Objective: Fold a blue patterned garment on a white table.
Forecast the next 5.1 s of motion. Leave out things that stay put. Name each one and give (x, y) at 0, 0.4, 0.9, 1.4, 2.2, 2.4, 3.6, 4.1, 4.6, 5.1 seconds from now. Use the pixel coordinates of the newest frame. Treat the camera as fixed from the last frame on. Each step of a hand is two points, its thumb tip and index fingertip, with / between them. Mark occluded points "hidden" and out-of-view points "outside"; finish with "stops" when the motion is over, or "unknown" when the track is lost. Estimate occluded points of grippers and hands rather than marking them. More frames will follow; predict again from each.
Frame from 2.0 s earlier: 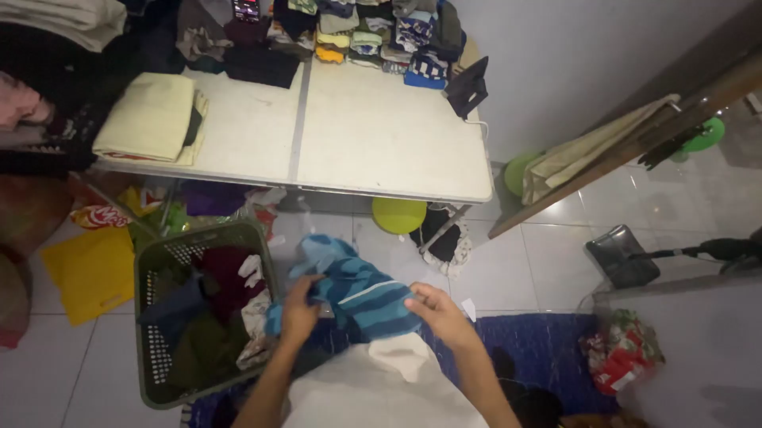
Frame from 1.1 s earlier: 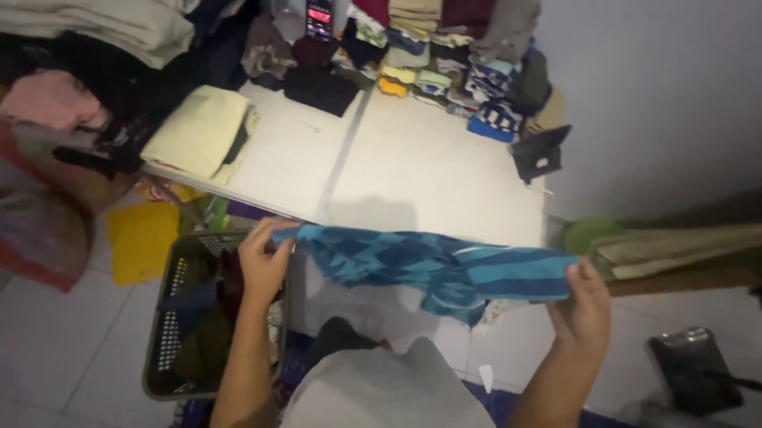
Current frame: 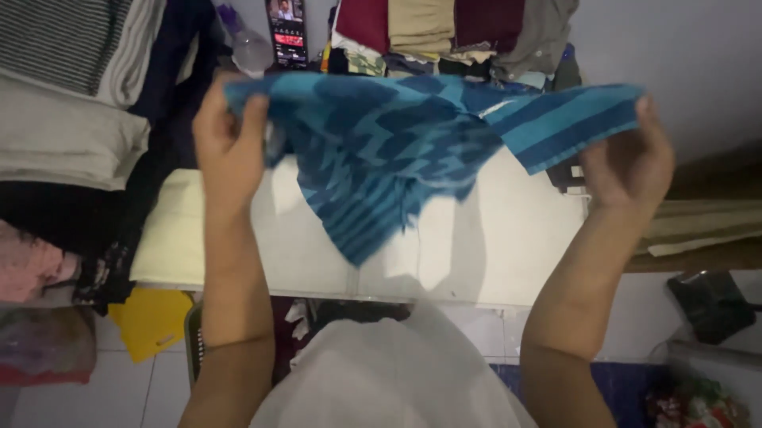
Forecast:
blue patterned garment: (405, 143) (384, 198) (356, 219) (381, 207) (448, 301) (424, 338) (426, 218) (422, 225) (425, 227) (413, 236)
left hand: (264, 98)/(260, 97) (375, 247)/(393, 185) (384, 198)/(384, 187) (425, 174)/(429, 144) (205, 339)/(272, 306) (241, 237)/(265, 233) (360, 242)/(354, 220) (370, 241)/(357, 232) (384, 254)/(382, 258) (362, 285)/(351, 299)
right hand: (640, 111)/(629, 116) (474, 145)/(472, 140) (403, 200)/(420, 168) (413, 220)/(416, 214) unknown

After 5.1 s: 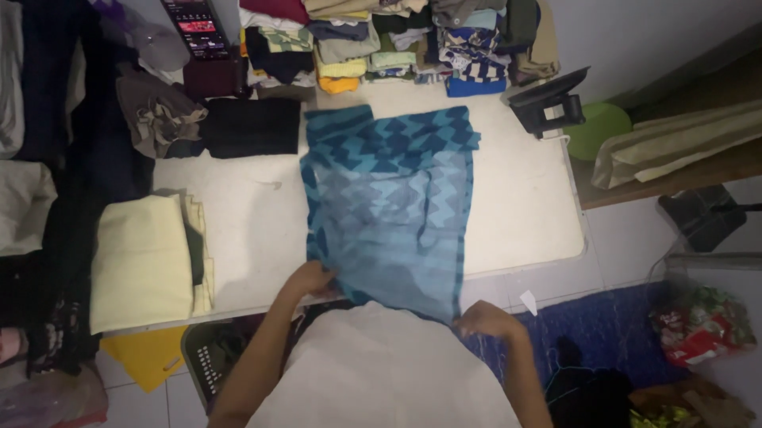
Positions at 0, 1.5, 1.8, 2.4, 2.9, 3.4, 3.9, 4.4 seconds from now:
blue patterned garment: (388, 208) (385, 193) (381, 195) (388, 204) (380, 202) (382, 206) (379, 202) (388, 204)
left hand: (342, 268)/(334, 284) (374, 225)/(353, 183) (354, 196)/(333, 176) (346, 191)/(343, 180) (351, 185)/(333, 178) (354, 181)/(337, 183) (351, 180)/(333, 174) (354, 187)/(340, 183)
right hand: (460, 323)/(466, 327) (418, 186)/(437, 164) (421, 192)/(434, 170) (351, 194)/(352, 182) (387, 170)/(394, 158) (412, 177)/(421, 173) (404, 188)/(415, 171) (437, 194)/(445, 173)

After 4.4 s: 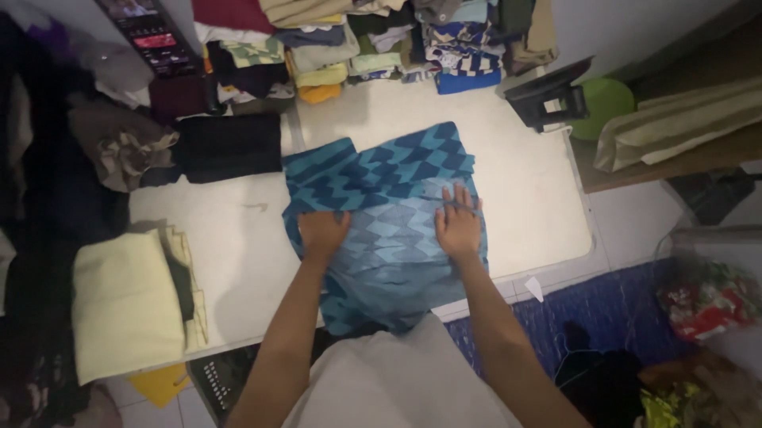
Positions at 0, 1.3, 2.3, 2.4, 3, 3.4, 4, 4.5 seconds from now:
blue patterned garment: (386, 226) (412, 232) (409, 236) (407, 235) (410, 236) (415, 231) (410, 232) (407, 235)
left hand: (348, 210)/(332, 206) (348, 203)/(339, 185) (353, 239)/(357, 224) (347, 239)/(350, 229) (436, 224)/(441, 211) (447, 224)/(453, 214) (441, 238)/(453, 226) (438, 250)/(446, 240)
right hand: (438, 212)/(445, 188) (451, 229)/(465, 216) (453, 229)/(477, 212) (454, 224)/(476, 204) (448, 208)/(459, 195) (453, 223)/(465, 203) (465, 215)/(483, 194) (472, 213)/(473, 215)

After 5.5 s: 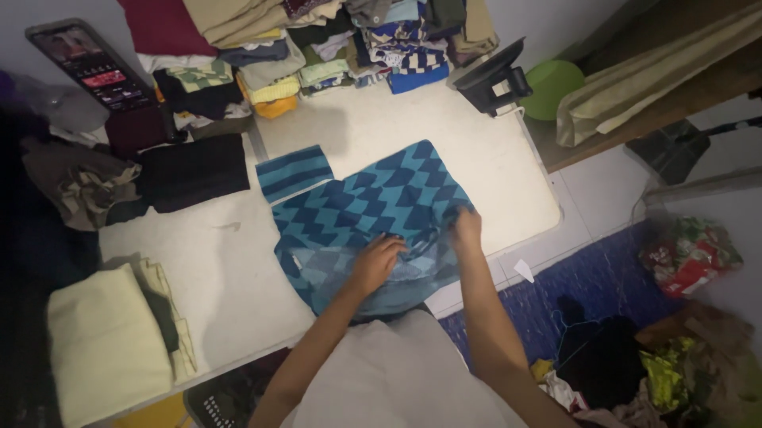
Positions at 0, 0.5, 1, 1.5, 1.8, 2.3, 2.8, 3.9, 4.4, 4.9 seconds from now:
left hand: (396, 256)/(405, 249) (375, 257)/(379, 237) (345, 250)/(350, 236) (286, 245)/(293, 231) (278, 248)/(284, 231) (341, 221)/(344, 202) (349, 222)/(337, 191) (353, 231)/(338, 192) stops
right hand: (458, 206)/(455, 204) (469, 214)/(460, 215) (473, 214)/(467, 214) (471, 213)/(467, 213) (473, 213)/(470, 212) (349, 219)/(346, 200) (362, 208)/(361, 180) (345, 217)/(345, 187) (398, 184)/(402, 159) (432, 202)/(437, 176)

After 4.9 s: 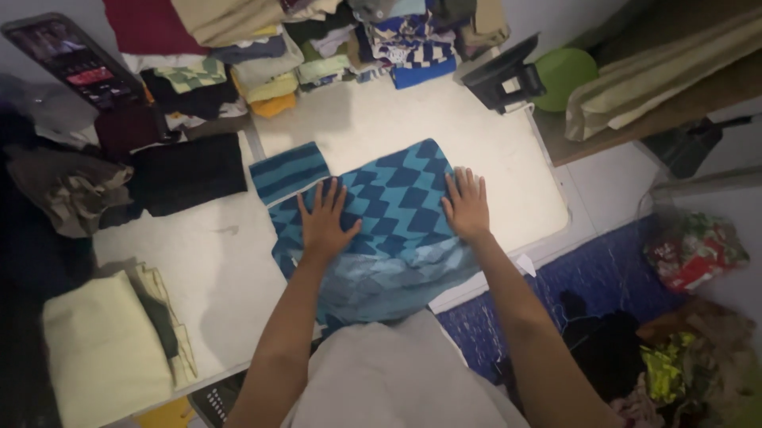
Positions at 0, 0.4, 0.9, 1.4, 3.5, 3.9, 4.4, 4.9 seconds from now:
blue patterned garment: (371, 229) (373, 224) (372, 228) (371, 229) (374, 212) (361, 234) (360, 257) (352, 258)
left hand: (360, 221)/(343, 183) (358, 219)/(342, 181) (361, 221)/(344, 184) (375, 232)/(376, 217) unknown
right hand: (441, 197)/(447, 170) (416, 261)/(422, 245) (431, 296)/(436, 289) (414, 299)/(415, 294) (447, 274)/(442, 268) (424, 302)/(419, 291) (446, 321)/(434, 311) (452, 308)/(440, 297)

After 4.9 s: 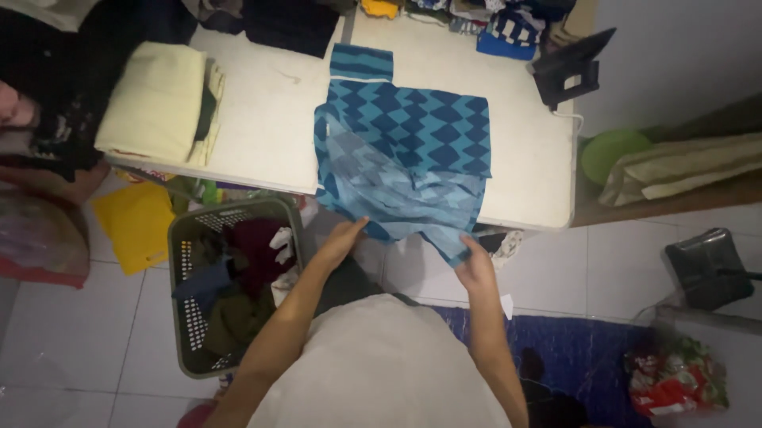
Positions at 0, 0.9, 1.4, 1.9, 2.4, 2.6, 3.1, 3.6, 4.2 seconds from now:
blue patterned garment: (401, 155) (419, 123) (428, 126) (429, 122) (428, 124) (429, 127) (437, 126) (445, 122) (447, 122)
left hand: (367, 216)/(370, 230) (415, 102)/(425, 119) (395, 113)/(396, 111) (390, 128)/(384, 117) (387, 134)/(379, 124) (381, 140)/(376, 129) (366, 134)/(364, 128) (435, 159)/(439, 153) (441, 176)/(453, 144)
right hand: (462, 233)/(454, 226) (510, 136)/(507, 136) (523, 150)/(520, 154) (504, 179)/(509, 183) (505, 195)/(511, 194) (504, 199)/(513, 188) (520, 191)/(528, 173) (476, 157)/(477, 148) (460, 127)/(470, 118)

